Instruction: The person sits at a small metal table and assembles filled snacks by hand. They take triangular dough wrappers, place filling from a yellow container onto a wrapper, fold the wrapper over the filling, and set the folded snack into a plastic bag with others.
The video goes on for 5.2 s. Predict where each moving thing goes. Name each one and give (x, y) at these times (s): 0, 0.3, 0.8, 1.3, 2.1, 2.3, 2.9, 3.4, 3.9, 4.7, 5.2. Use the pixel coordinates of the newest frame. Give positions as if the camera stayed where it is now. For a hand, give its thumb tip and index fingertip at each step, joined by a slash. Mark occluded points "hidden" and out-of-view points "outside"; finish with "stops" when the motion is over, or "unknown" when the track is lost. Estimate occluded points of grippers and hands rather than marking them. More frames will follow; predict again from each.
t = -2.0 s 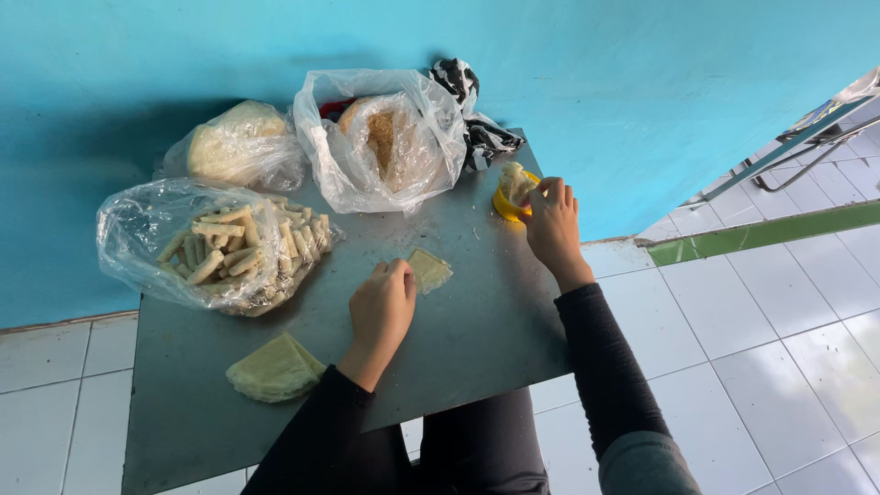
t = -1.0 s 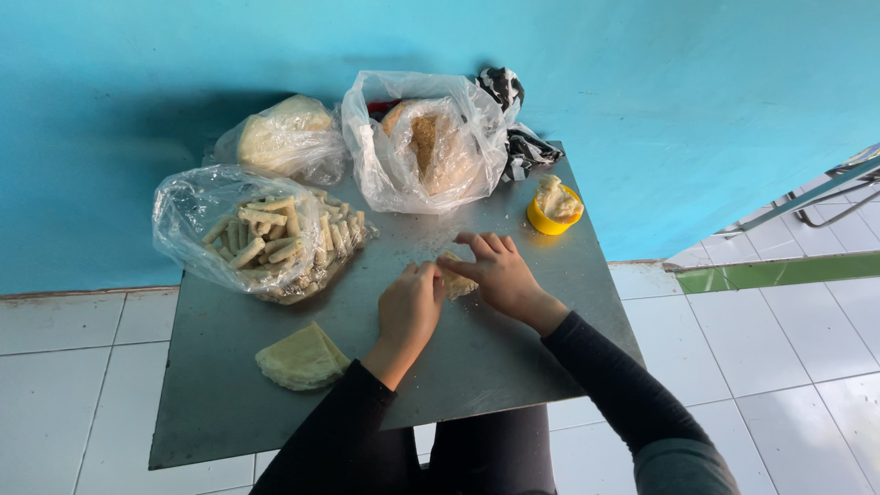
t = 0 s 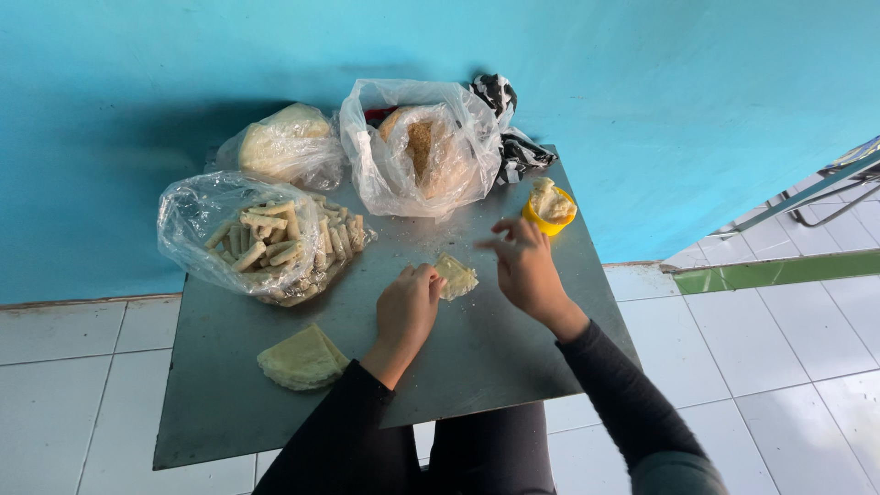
triangular dough wrapper: (455, 276) (453, 276) (455, 276) (454, 276) (454, 277) (452, 275) (451, 275) (452, 276) (453, 274) (446, 269) (439, 268)
small clear plastic spoon: hidden hidden hidden hidden (470, 253) (468, 268) (469, 287) hidden hidden hidden hidden
left hand: (442, 280)/(431, 281) (443, 276)/(430, 277) (443, 279)/(435, 279) (437, 277)/(436, 276) (434, 279)/(430, 272) (437, 276)/(429, 271) (431, 278)/(426, 268) (438, 270)/(435, 268) (441, 280)/(435, 278) (436, 277)/(434, 277) (435, 262)/(433, 262)
right hand: (498, 255)/(480, 245) (436, 193)/(430, 170) (406, 170)/(406, 158) (436, 139)/(437, 142) (518, 240)/(502, 246) (512, 262)/(495, 266) (504, 306)/(493, 298) (463, 181)/(461, 159) (473, 285)/(479, 279) (450, 295)/(449, 279) (450, 263)/(448, 260)

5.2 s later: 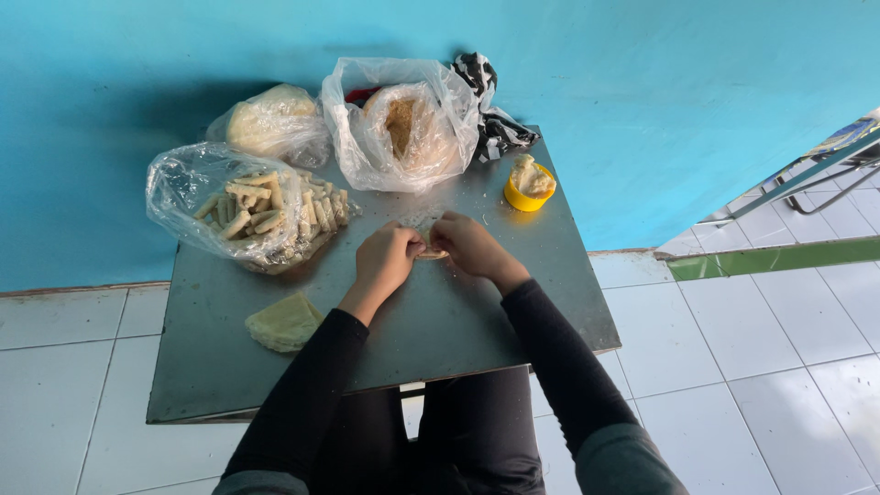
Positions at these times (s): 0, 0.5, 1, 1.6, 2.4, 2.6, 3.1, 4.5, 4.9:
triangular dough wrapper: (428, 249) (424, 245) (426, 240) (439, 233) (354, 186) (235, 199) hidden hidden hidden
triangular dough wrapper: hidden (431, 252) (431, 252) (431, 252) (454, 247) (447, 245) stops
left hand: (424, 242)/(422, 243) (423, 247)/(411, 244) (428, 240)/(411, 239) (397, 206)/(391, 212) (430, 239)/(416, 222) (436, 243)/(423, 242) (443, 251)/(430, 244) (430, 251)/(422, 235) (429, 252)/(420, 235)
right hand: (439, 244)/(437, 240) (431, 243)/(440, 237) (432, 236)/(444, 229) (432, 240)/(433, 230) (361, 202)/(355, 190) (245, 206)/(237, 195) (435, 164)/(433, 142) (453, 132)/(439, 135) (437, 140)/(425, 144)

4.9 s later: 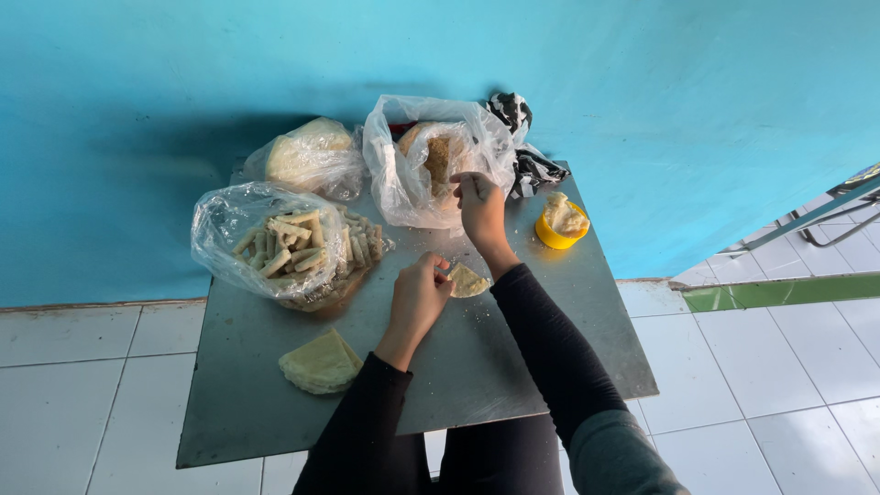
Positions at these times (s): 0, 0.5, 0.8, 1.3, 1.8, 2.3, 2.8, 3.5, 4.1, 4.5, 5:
triangular dough wrapper: (467, 282) (468, 283) (468, 284) (464, 280) (467, 281) (467, 283) (463, 281) (462, 280) (456, 275) stops
small clear plastic spoon: (443, 184) (474, 191) (481, 267) (478, 285) (498, 269) hidden hidden hidden hidden hidden hidden
left hand: (452, 283)/(444, 265) (452, 285)/(443, 268) (448, 281)/(441, 264) (444, 280)/(436, 263) (446, 276)/(445, 264) (455, 280)/(451, 270) (456, 280)/(451, 278) (455, 279)/(452, 276) (452, 285)/(450, 282) (462, 280)/(449, 275) (451, 272)/(447, 267)
right hand: (465, 172)/(451, 175) (522, 188)/(504, 189) (521, 260)/(503, 262) (505, 292)/(493, 291) (533, 277)/(520, 275) (472, 225)/(489, 190) (480, 277)/(480, 272) (475, 280)/(476, 271) (464, 289)/(459, 276) (458, 276)/(455, 271) (461, 271)/(457, 267)

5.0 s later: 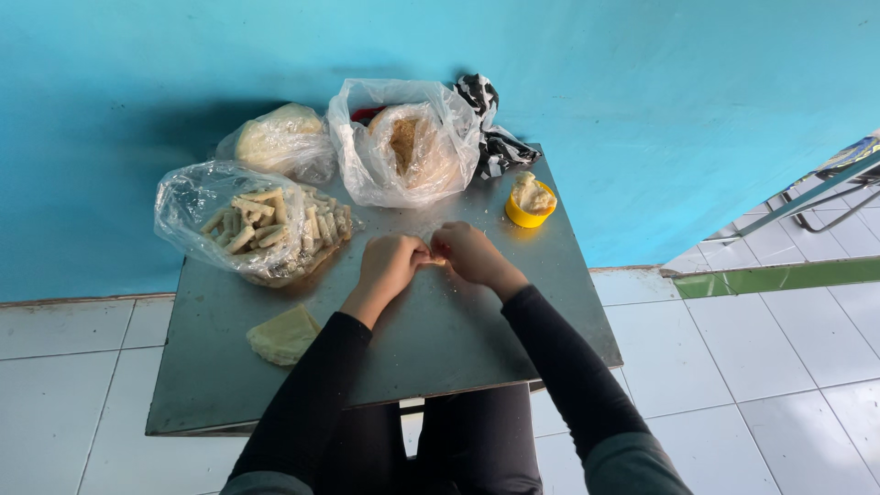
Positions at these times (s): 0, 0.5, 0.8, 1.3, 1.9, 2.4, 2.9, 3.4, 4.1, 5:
triangular dough wrapper: (430, 257) (429, 251) (433, 254) (431, 251) (425, 239) hidden hidden hidden hidden hidden
large stack of triangular wrappers: (285, 336) (285, 336) (285, 336) (285, 336) (285, 336) (285, 336) (291, 335) (300, 339) stops
small bunch of triangular wrappers: hidden hidden hidden hidden hidden hidden hidden hidden (303, 318) (316, 339)
left hand: (431, 257)/(426, 252) (430, 253)/(419, 250) (430, 261)/(424, 255) (427, 255)/(422, 251) (438, 241)/(426, 230) (245, 198)/(230, 173) (300, 354)/(269, 321) (305, 347)/(279, 329) (287, 339)/(283, 322) (276, 334)/(286, 323)
right hand: (440, 255)/(436, 252) (436, 253)/(444, 245) (439, 261)/(442, 252) (437, 256)/(440, 248) (459, 204)/(468, 204) (418, 238)/(421, 228) (306, 331)/(298, 304) (319, 331)/(302, 312) (324, 338)/(309, 328) (331, 341)/(320, 329)

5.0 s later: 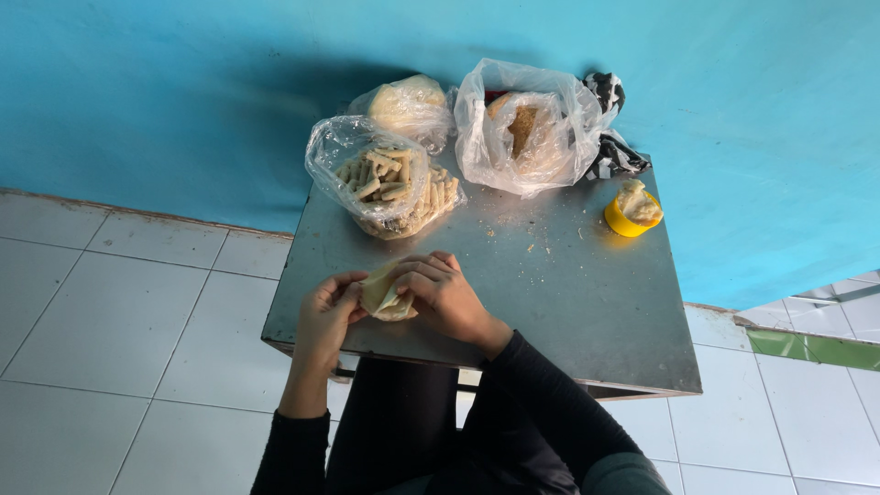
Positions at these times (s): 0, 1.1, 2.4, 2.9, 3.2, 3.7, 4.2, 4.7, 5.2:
small bunch of triangular wrappers: (395, 297) (473, 262) (447, 336) (598, 320) (570, 265) (493, 234) (491, 242) (495, 252) (492, 254)
left hand: (356, 285)/(365, 278) (421, 252)/(490, 236) (391, 244)/(396, 225) (483, 226)/(477, 227) (509, 238)/(501, 210) (458, 208)/(508, 224) (457, 211)/(511, 221) (492, 245)/(502, 241) (497, 249)/(504, 242)
right hand: (406, 303)/(402, 289) (483, 284)/(479, 267) (466, 316)/(461, 303) (626, 306)/(628, 300) (594, 259)/(593, 253) (498, 258)/(503, 244) (496, 260)/(498, 252) (506, 245)/(502, 248) (499, 249)/(495, 240)

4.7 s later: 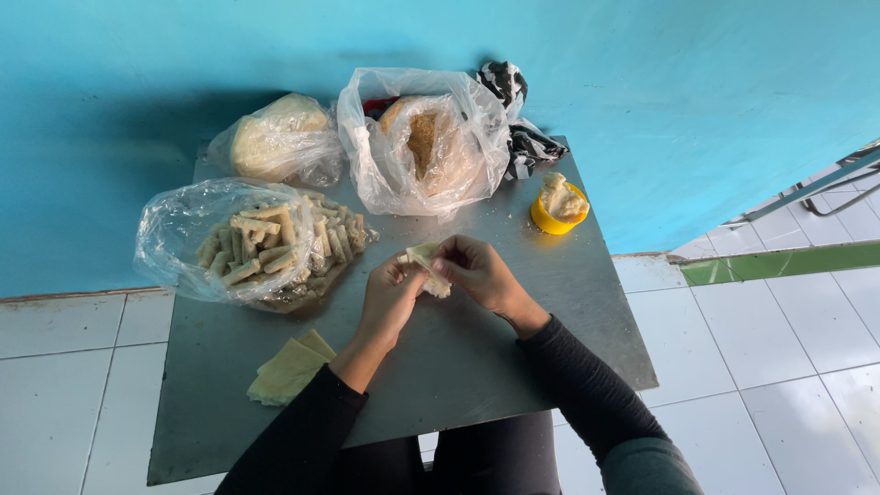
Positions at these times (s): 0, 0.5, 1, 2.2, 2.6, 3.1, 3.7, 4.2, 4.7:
small bunch of triangular wrappers: (429, 269) (426, 273) (420, 268) (392, 251) (397, 253) (435, 283) (381, 255) (389, 255) (433, 268)
triangular dough wrapper: hidden hidden (434, 253) (452, 271) (446, 280) hidden hidden hidden hidden
triangular dough wrapper: hidden hidden hidden hidden hidden (446, 266) (449, 278) (448, 279) (469, 283)
left hand: (424, 262)/(434, 254) (430, 267)/(436, 257) (414, 264)/(424, 259) (381, 254)/(386, 253) (390, 257)/(394, 258) (422, 274)/(441, 270) (374, 257)/(378, 252) (387, 264)/(387, 261) (435, 292)/(438, 276)
right hand: (438, 260)/(435, 263) (432, 266)/(427, 256) (442, 250)/(435, 245) (456, 287)/(447, 277) (442, 296)/(448, 269) (450, 272)/(446, 264) (464, 282)/(459, 267) (457, 302)/(446, 287) (447, 297)/(453, 271)

